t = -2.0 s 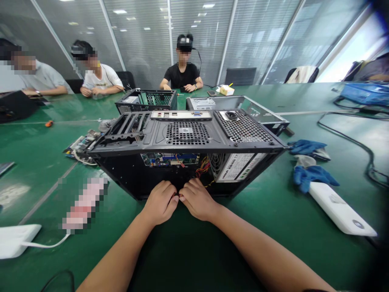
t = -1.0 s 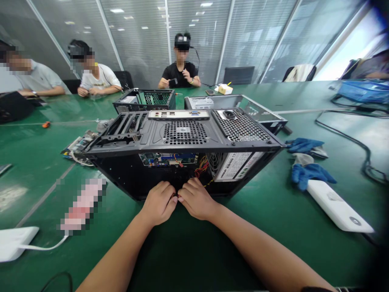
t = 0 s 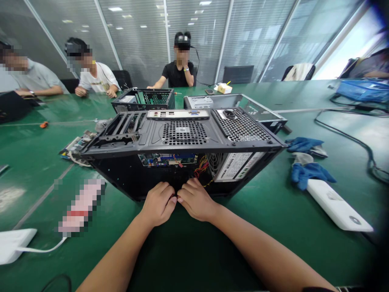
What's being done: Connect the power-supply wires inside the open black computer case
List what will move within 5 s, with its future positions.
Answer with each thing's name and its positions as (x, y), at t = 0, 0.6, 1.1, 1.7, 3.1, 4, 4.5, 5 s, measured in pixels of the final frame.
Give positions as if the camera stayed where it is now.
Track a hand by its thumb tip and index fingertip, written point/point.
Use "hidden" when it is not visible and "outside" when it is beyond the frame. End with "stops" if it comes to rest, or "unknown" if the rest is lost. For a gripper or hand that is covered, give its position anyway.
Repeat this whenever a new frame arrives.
left hand: (175, 197)/(173, 201) (174, 196)/(172, 201) (174, 195)/(173, 200) (172, 194)/(171, 201) (172, 192)/(173, 189) (175, 192)/(175, 190) (175, 194)/(176, 196) (176, 193)/(174, 193)
right hand: (178, 198)/(181, 201) (178, 200)/(179, 199) (178, 199)/(180, 199) (177, 200)/(175, 191) (182, 191)/(179, 185) (181, 192)/(179, 190) stops

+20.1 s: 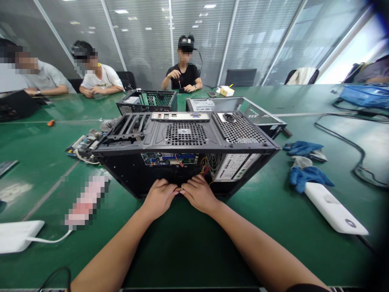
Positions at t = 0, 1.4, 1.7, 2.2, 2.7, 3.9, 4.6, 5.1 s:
left hand: (177, 192)/(177, 191) (177, 192)/(174, 197) (177, 190)/(173, 193) (177, 191)/(174, 195) (178, 191)/(171, 194) (177, 190)/(171, 194) (176, 189)/(171, 198) (177, 191)/(172, 197)

